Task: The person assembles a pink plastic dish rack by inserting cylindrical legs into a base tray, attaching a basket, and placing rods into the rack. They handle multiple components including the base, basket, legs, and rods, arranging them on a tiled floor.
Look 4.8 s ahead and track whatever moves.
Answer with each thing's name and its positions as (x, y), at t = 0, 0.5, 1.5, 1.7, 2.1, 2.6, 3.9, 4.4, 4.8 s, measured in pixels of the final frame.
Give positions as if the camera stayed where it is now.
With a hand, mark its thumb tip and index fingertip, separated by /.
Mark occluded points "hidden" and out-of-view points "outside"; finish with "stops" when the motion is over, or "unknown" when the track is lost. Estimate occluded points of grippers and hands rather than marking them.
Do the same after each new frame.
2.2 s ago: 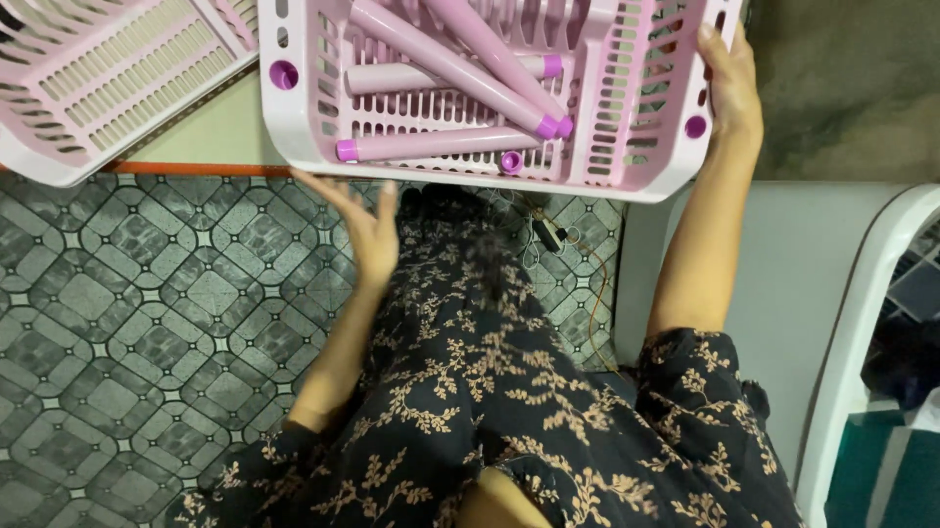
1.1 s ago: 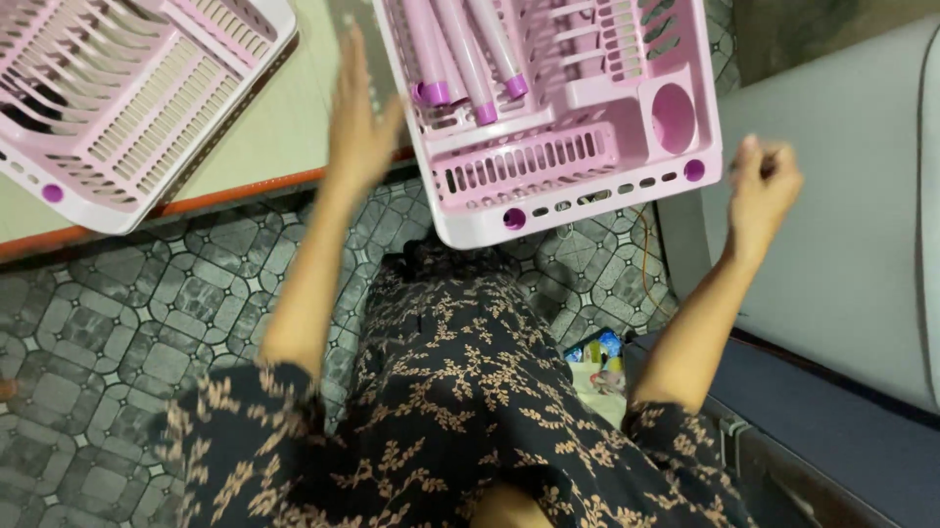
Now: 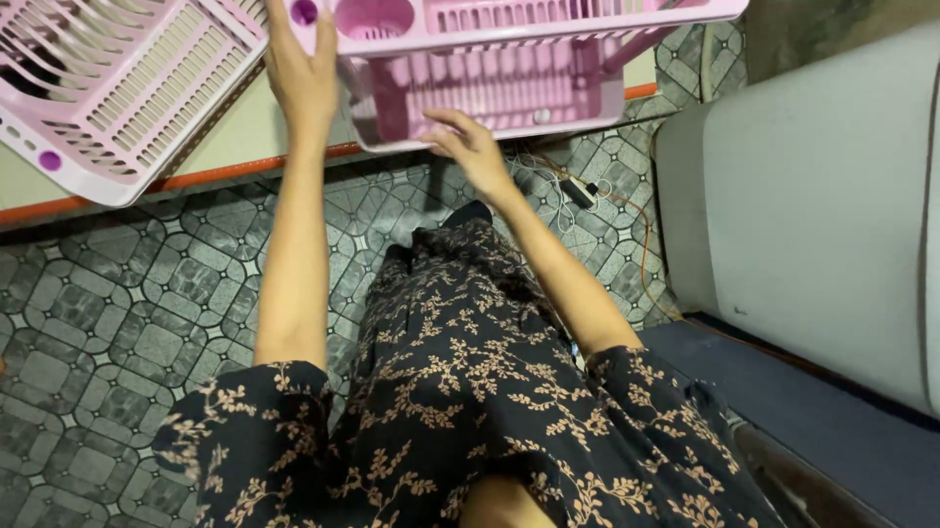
pink dish rack with cup holder and base tray: (507, 29) outside outside outside outside outside outside outside outside
small purple cap: (542, 114) (542, 114) hidden hidden outside outside outside stops
left hand: (327, 18)/outside outside outside outside outside (269, 40)/(251, 10) outside outside outside
right hand: (443, 126)/(443, 100) (532, 107)/(534, 94) (541, 60)/(543, 54) (541, 72)/(542, 67) (535, 111)/(528, 108) outside outside unknown

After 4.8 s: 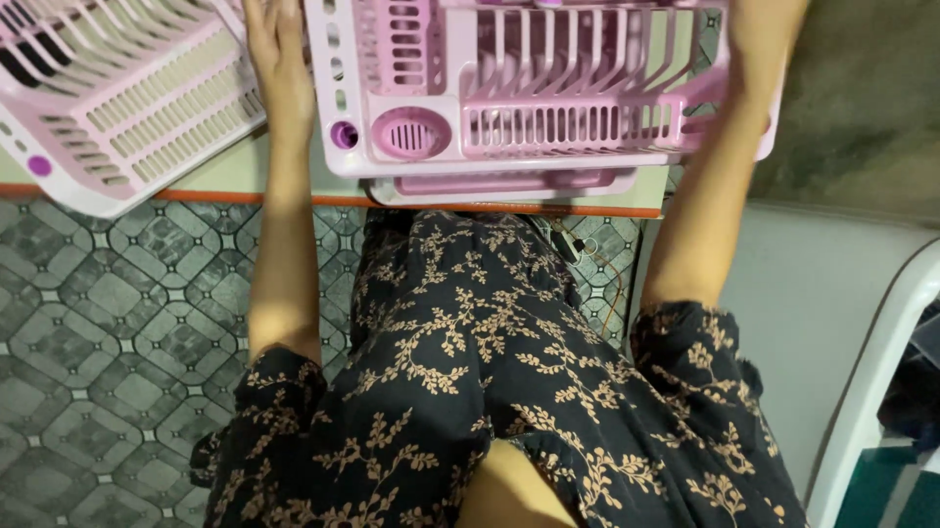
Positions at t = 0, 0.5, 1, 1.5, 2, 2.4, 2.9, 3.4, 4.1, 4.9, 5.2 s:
pink dish rack with cup holder and base tray: (543, 51) (556, 56) (546, 60) (540, 59) (549, 60) (544, 78) (522, 84) (561, 87) (571, 94) (594, 149) (637, 133)
left hand: (297, 19)/outside (372, 158)/(353, 135) (374, 139)/(361, 132) (374, 138)/(360, 121) (361, 136)/(347, 123) (359, 126)/(349, 113) (353, 112)/(342, 102) (380, 148)/(373, 135) (311, 142)/(320, 134) (398, 270)/(413, 262) (417, 244)/(433, 220)

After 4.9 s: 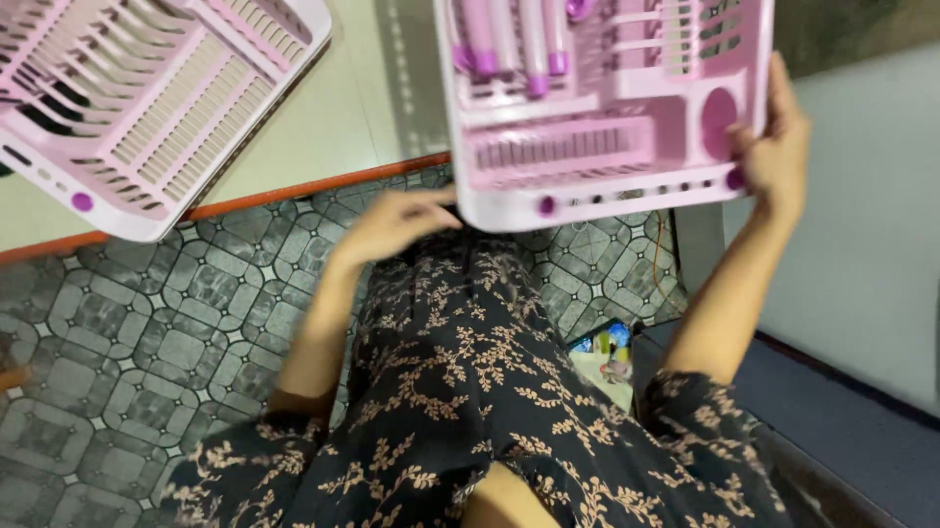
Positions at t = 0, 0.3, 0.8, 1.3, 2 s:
pink dish rack with cup holder and base tray: (609, 66) (648, 41) (634, 58) (504, 83) (475, 78)
left hand: (444, 220)/(457, 210) (456, 192)/(465, 167) (479, 196)/(484, 176) (392, 155)/(389, 140) (283, 26)/(300, 25)
right hand: (739, 131)/(773, 48) (842, 22)/outside (799, 22)/outside (652, 89)/(671, 73) (489, 183)/(549, 149)

